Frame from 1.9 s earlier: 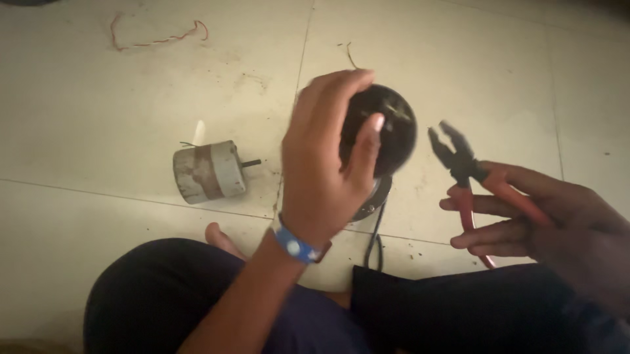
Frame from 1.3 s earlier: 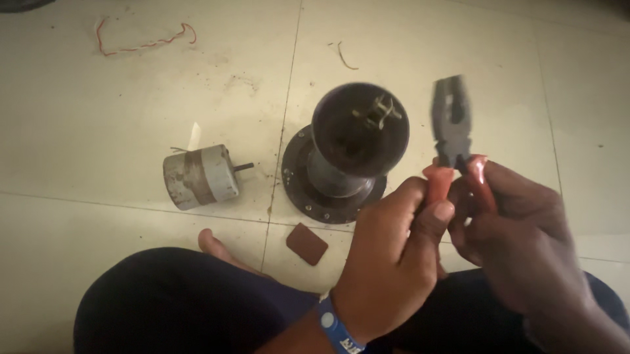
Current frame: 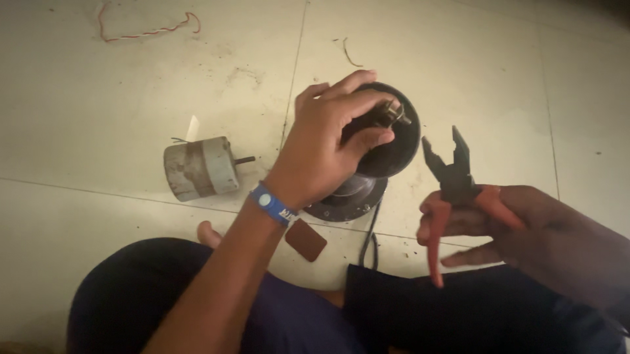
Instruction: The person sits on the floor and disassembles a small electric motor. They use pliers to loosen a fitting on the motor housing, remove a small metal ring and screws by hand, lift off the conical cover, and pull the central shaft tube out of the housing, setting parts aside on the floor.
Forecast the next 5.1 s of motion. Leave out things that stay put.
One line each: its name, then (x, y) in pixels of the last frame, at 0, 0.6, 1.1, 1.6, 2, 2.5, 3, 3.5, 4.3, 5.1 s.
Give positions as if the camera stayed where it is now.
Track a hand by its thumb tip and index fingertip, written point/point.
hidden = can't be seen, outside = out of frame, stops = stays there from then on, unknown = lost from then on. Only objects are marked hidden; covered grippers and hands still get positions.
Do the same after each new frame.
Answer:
orange-handled pliers: (459, 189) (462, 156) (460, 153) (440, 160) (437, 150) (456, 138) (442, 180) (409, 186) (409, 193) (409, 193)
metal bracket with bolt: (393, 114) (407, 114) (408, 108) (389, 119) (377, 117) (389, 116) (390, 115) (381, 116) (383, 117) (386, 112)
left hand: (394, 136)/(394, 103) (397, 125)/(407, 100) (401, 126)/(409, 100) (386, 130)/(396, 113) (376, 134)/(381, 113) (381, 126)/(386, 104) (389, 130)/(388, 109) (377, 134)/(376, 110) (382, 138)/(389, 108) (384, 131)/(389, 104)
right hand: (479, 212)/(442, 216) (475, 182)/(453, 179) (495, 185)/(463, 179) (442, 178)/(446, 197) (454, 168)/(457, 166) (464, 140)/(496, 110) (436, 203)/(442, 187) (406, 209)/(422, 189) (394, 123)/(392, 117) (399, 117)/(400, 119)

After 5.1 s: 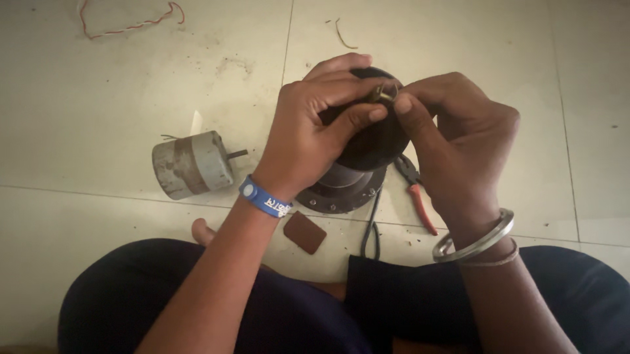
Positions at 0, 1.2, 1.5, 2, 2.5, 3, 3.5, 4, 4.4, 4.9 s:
left hand: (386, 116)/(390, 87) (381, 93)/(382, 84) (382, 90)/(379, 85) (385, 90)/(380, 88) (383, 88)/(379, 87) (378, 91)/(374, 89) (377, 91)/(373, 91) (372, 95)/(370, 95) (376, 96)/(372, 95) (379, 95)/(374, 94)
right hand: (401, 100)/(402, 102) (404, 99)/(408, 92) (402, 107)/(409, 90) (405, 103)/(409, 89) (398, 110)/(405, 81) (399, 113)/(402, 87) (391, 119)/(396, 90) (393, 115)/(396, 94) (392, 117)/(394, 97) (392, 116)/(398, 92)

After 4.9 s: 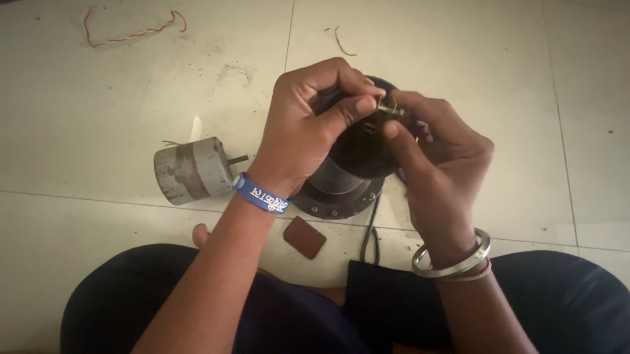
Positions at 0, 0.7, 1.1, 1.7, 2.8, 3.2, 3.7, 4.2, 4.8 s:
black fan motor with conical cover: (351, 152) (353, 152) (354, 152) (354, 152) (353, 154) (354, 154) (354, 158) (367, 159) (354, 159)
metal bracket with bolt: (388, 106) (389, 104) (390, 104) (392, 104) (390, 106) (390, 107) (387, 112) (389, 111) (368, 100)
left hand: (378, 101)/(373, 101) (380, 99)/(375, 101) (381, 99)/(376, 99) (383, 98)/(377, 99) (377, 101)/(373, 103) (380, 99)/(376, 101) (378, 109)/(375, 103) (383, 108)/(363, 116) (351, 106)/(348, 96)
right hand: (391, 123)/(396, 99) (405, 113)/(407, 96) (405, 115)/(412, 92) (406, 119)/(409, 95) (401, 123)/(403, 99) (413, 120)/(416, 105) (437, 138)/(437, 123) (424, 151)/(428, 126) (394, 161)/(403, 128)

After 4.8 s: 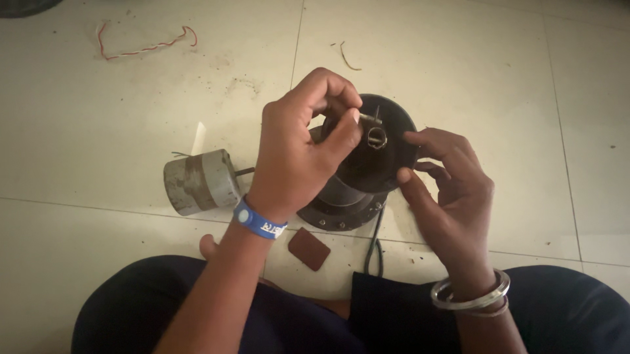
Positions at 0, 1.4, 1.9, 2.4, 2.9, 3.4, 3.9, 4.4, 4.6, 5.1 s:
black fan motor with conical cover: (358, 167) (350, 160) (351, 161) (352, 163) (338, 164) (343, 160) (349, 162) (342, 163) (339, 165) (347, 172)
metal bracket with bolt: (370, 118) (267, 223) (266, 218) (266, 218) (266, 218) (266, 218) (266, 218) (266, 218) (266, 218) hidden
small metal clamp plate: hidden hidden hidden hidden (337, 109) (297, 118) hidden hidden hidden hidden
left hand: (355, 115)/(353, 106) (268, 205)/(273, 200) (263, 173)/(264, 170) (326, 137)/(337, 117) (324, 112)/(329, 115) (281, 113)/(284, 111) (279, 181)/(280, 177) (274, 193)/(277, 181) (266, 196)/(266, 177) (330, 139)/(333, 117)
right hand: (398, 169)/(407, 137) (371, 176)/(388, 117) (391, 163)/(394, 125) (383, 164)/(385, 127) (366, 168)/(367, 128) (384, 170)/(386, 126) (390, 170)/(386, 128) (381, 170)/(378, 130) (377, 174)/(372, 136) (384, 203)/(376, 164)

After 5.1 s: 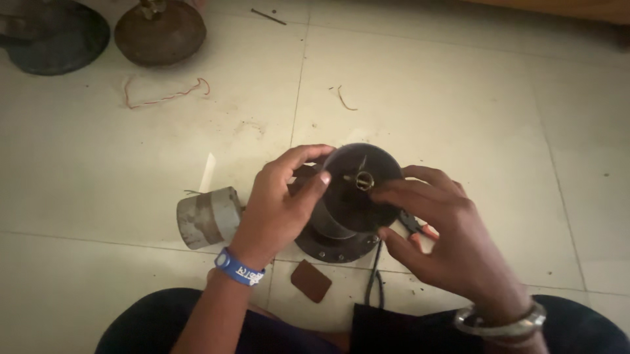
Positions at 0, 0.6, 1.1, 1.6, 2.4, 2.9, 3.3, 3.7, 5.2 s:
black fan motor with conical cover: (349, 204) (365, 204) (366, 204) (371, 204) (371, 206) (369, 206) (368, 207) (365, 202) (369, 202)
left hand: (331, 172)/(334, 151) (351, 180)/(351, 154) (351, 179)/(355, 153) (358, 180)/(359, 153) (359, 185)/(359, 156) (357, 185)/(358, 154) (356, 186)/(356, 158) (351, 181)/(352, 150) (361, 180)/(357, 156)
right hand: (387, 234)/(378, 195) (413, 245)/(372, 210) (424, 232)/(379, 200) (419, 236)/(375, 198) (404, 227)/(373, 205) (409, 223)/(373, 201) (403, 225)/(372, 206) (425, 234)/(366, 197) (394, 239)/(394, 194)

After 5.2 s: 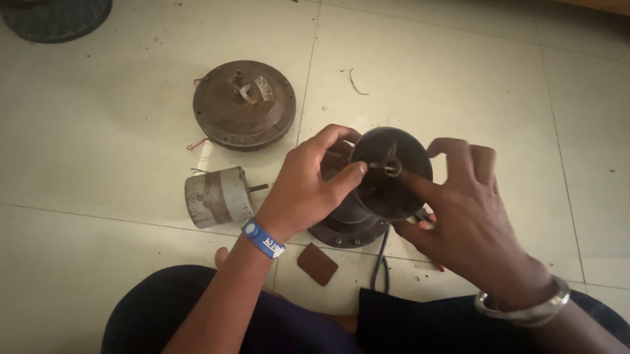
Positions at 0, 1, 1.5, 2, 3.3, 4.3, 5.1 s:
thin metal split pin: (392, 151) (392, 151) (392, 151) (392, 151) (381, 145) (373, 160) (373, 160)
left hand: (364, 168)/(361, 144) (363, 173)/(360, 134) (364, 167)/(362, 154) (363, 158)/(361, 144) (361, 148)/(362, 154) (365, 159)/(361, 157) (367, 154)/(359, 154)
right hand: (394, 228)/(396, 184) (384, 231)/(388, 177) (391, 170)/(386, 150) (390, 170)/(386, 156) stops

